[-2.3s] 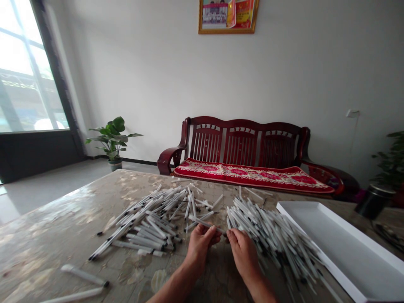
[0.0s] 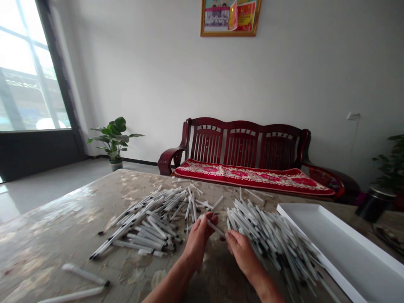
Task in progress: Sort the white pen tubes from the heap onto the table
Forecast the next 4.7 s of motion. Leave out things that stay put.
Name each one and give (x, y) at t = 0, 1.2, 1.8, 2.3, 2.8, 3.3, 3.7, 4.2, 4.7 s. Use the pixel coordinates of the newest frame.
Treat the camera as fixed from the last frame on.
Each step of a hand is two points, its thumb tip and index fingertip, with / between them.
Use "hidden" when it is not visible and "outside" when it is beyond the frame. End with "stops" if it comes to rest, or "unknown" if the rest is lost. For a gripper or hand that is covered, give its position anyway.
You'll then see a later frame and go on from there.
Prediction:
white pen tube: (218, 203) (218, 203) (219, 202) (227, 222) (222, 222) stops
white pen with black tip: hidden hidden hidden hidden hidden (203, 212) (209, 221) stops
left hand: (207, 217)/(212, 216) (212, 220)/(211, 212) (222, 212)/(218, 204) (226, 227)/(234, 226) (200, 228)/(202, 227) (211, 216)/(208, 217) (215, 218)/(210, 221) stops
right hand: (224, 231)/(221, 243) (223, 243)/(216, 234) (231, 239)/(223, 233) (237, 231)/(232, 222) (227, 242)/(219, 237) (233, 228)/(229, 233) (230, 229)/(229, 239) (228, 228)/(226, 230) (229, 228)/(228, 230)

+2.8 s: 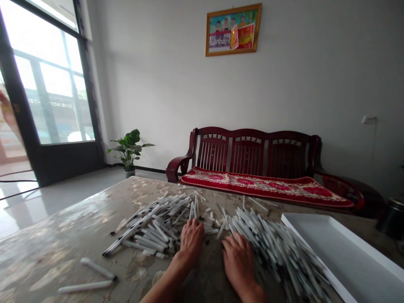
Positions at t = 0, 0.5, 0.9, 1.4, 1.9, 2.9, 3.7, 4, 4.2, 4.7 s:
white pen with black tip: hidden (203, 218) (209, 227) (210, 228) (210, 228) (210, 228) (211, 228) (210, 228) (210, 228) (206, 226)
left hand: (201, 234)/(203, 234) (211, 222)/(208, 223) (214, 224)/(210, 227) (212, 223)/(208, 230) (212, 225)/(209, 229) (212, 224)/(209, 229) (213, 224)/(209, 229) (213, 224)/(209, 229) (213, 224)/(209, 230) (210, 221)/(206, 227)
right hand: (227, 249)/(219, 245) (232, 235)/(228, 240) (229, 235)/(228, 246) (227, 235)/(226, 237) (228, 235)/(228, 238) (230, 235)/(229, 235) stops

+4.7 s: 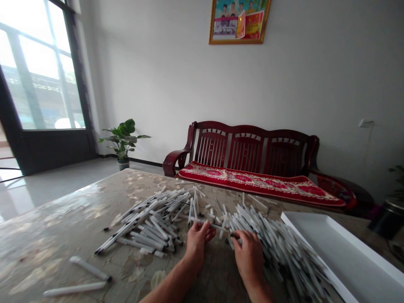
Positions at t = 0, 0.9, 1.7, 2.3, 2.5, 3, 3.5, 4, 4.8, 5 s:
white pen with black tip: (207, 223) (188, 216) hidden hidden hidden hidden hidden hidden hidden hidden
white pen with black tip: hidden hidden hidden (195, 212) (203, 207) (215, 229) stops
left hand: (211, 219)/(207, 225) (193, 211)/(190, 216) (196, 223)/(196, 212) (196, 220)/(200, 218) (211, 216)/(206, 212) (224, 229)/(220, 229) stops
right hand: (233, 234)/(232, 234) (252, 231)/(251, 233) (211, 256)/(206, 243) (226, 242)/(223, 235) (228, 236)/(226, 236) (231, 235)/(229, 244) (233, 234)/(230, 238) (232, 234)/(230, 236) (231, 234)/(230, 236) (231, 234)/(231, 231)

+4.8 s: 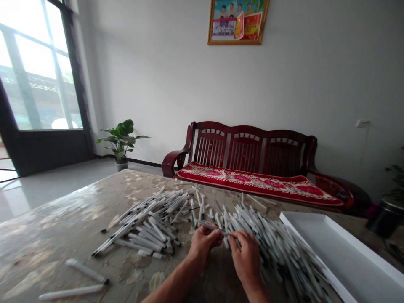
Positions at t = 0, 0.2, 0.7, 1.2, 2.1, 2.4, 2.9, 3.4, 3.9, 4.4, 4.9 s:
white pen with black tip: hidden hidden hidden hidden hidden hidden hidden (190, 218) (201, 209) (214, 228) (211, 225)
left hand: (221, 230)/(216, 230) (222, 229)/(216, 230) (222, 230)/(216, 231) (219, 228)/(214, 229) (216, 235)/(217, 226) (202, 224)/(203, 215) (197, 226)/(199, 227) (190, 225)/(194, 221) (207, 219)/(204, 215) (222, 232)/(220, 229) (217, 224)/(214, 225)
right hand: (230, 234)/(229, 236) (230, 234)/(230, 231) (231, 234)/(229, 236) (231, 234)/(231, 232) (248, 233)/(248, 235) (219, 248)/(215, 235) (227, 242)/(224, 240) (230, 239)/(225, 236) (229, 238)/(224, 235) (229, 236)/(228, 241) (229, 236)/(229, 233)

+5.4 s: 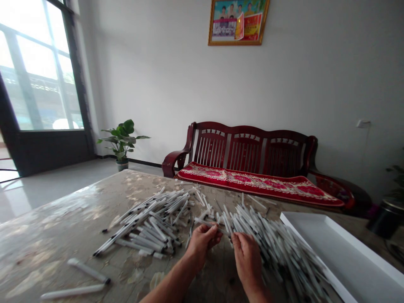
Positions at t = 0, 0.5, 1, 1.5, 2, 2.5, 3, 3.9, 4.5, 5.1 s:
white pen with black tip: (212, 225) (212, 225) (212, 225) (209, 223) (210, 224) (210, 223) (189, 214) hidden hidden hidden
left hand: (219, 226)/(216, 226) (220, 226)/(216, 227) (219, 224)/(215, 227) (216, 222)/(213, 227) (218, 224)/(215, 228) (219, 224)/(215, 227) (195, 213)/(195, 213) (197, 227)/(200, 216) (198, 225)/(207, 219) (196, 227)/(198, 229)
right hand: (233, 234)/(230, 236) (232, 234)/(230, 235) (233, 234)/(232, 228) (236, 237)/(233, 232) (232, 236)/(230, 236) (233, 240)/(232, 240) (249, 235)/(249, 236) (208, 266)/(202, 243) (231, 243)/(225, 239) (229, 242)/(222, 240)

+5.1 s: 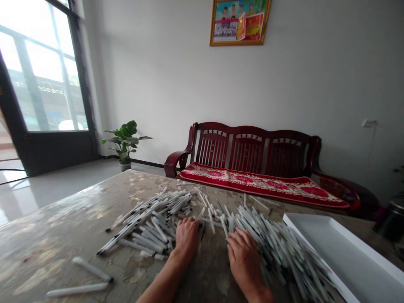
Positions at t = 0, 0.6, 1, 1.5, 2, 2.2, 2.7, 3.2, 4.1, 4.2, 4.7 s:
white pen with black tip: hidden (203, 219) (210, 213) (216, 224) (218, 229) (218, 229) (217, 229) (217, 229) (208, 223) (208, 223) (197, 217)
left hand: (198, 227)/(200, 230) (202, 221)/(204, 216) (215, 220)/(215, 219) (222, 226)/(222, 227) (220, 224)/(217, 230) (219, 225)/(217, 228) (219, 226)/(217, 228) (220, 226)/(218, 227) (216, 222)/(213, 229) (217, 223)/(213, 230) (208, 217)/(205, 222)
right hand: (231, 243)/(224, 240) (230, 242)/(223, 235) (228, 240)/(224, 242) (230, 237)/(228, 245) (231, 237)/(231, 236) (235, 236)/(231, 239) (233, 237)/(232, 235) (233, 236)/(232, 233) (234, 237)/(234, 237) (233, 238)/(234, 236) (241, 234)/(241, 236)

